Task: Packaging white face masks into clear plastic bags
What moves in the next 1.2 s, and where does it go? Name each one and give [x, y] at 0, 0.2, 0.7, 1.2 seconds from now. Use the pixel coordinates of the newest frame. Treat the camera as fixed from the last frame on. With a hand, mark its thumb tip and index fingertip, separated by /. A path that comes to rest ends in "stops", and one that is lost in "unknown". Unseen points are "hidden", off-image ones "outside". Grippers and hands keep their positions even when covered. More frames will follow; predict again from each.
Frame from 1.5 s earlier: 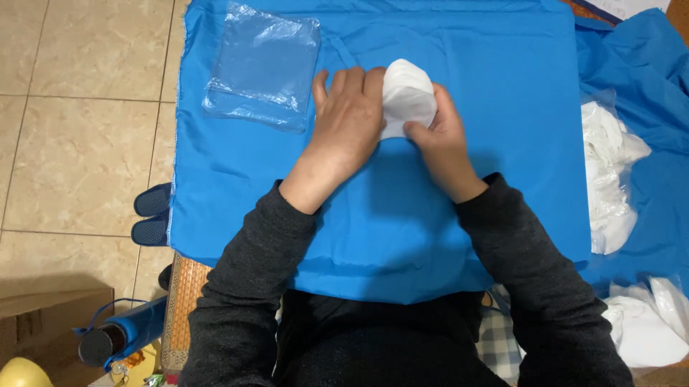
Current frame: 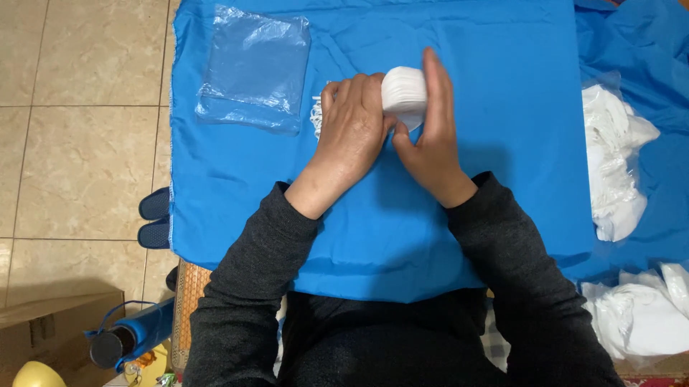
right hand: [399, 117]/[426, 61] [405, 118]/[437, 58] [408, 119]/[405, 81] [404, 112]/[406, 76]

